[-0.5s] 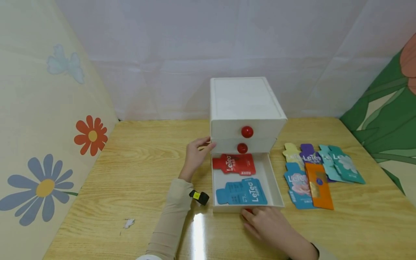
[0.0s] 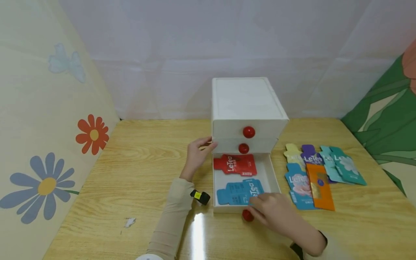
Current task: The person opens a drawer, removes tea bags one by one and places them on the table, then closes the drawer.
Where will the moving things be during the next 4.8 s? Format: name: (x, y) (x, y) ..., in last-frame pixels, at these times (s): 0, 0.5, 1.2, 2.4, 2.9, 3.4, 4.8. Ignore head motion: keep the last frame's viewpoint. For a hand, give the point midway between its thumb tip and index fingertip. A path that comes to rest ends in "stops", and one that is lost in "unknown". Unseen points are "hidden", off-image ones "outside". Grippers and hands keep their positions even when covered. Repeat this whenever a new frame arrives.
red LeTea tea bag: (237, 165) (237, 165) (232, 165) (239, 178) (244, 178) (251, 178) (323, 179)
right hand: (256, 208) (253, 176) (249, 171) (256, 180) (260, 180) (269, 178) (339, 186)

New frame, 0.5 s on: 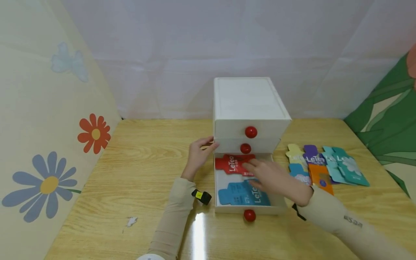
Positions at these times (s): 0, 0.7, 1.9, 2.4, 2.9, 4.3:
red LeTea tea bag: (237, 165) (234, 165) (241, 178) (246, 178) (253, 178) (326, 180)
right hand: (255, 176) (251, 171) (257, 180) (261, 180) (271, 179) (342, 187)

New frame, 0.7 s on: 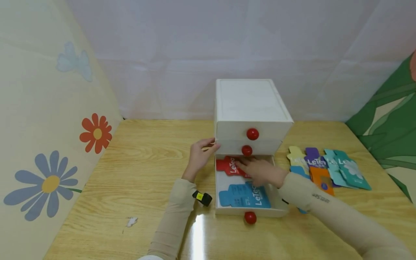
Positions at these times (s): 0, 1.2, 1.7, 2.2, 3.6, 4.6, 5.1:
red LeTea tea bag: (235, 166) (242, 179) (247, 179) (254, 180) (327, 182) hidden hidden
right hand: (252, 173) (258, 182) (262, 182) (272, 181) (343, 190) unknown

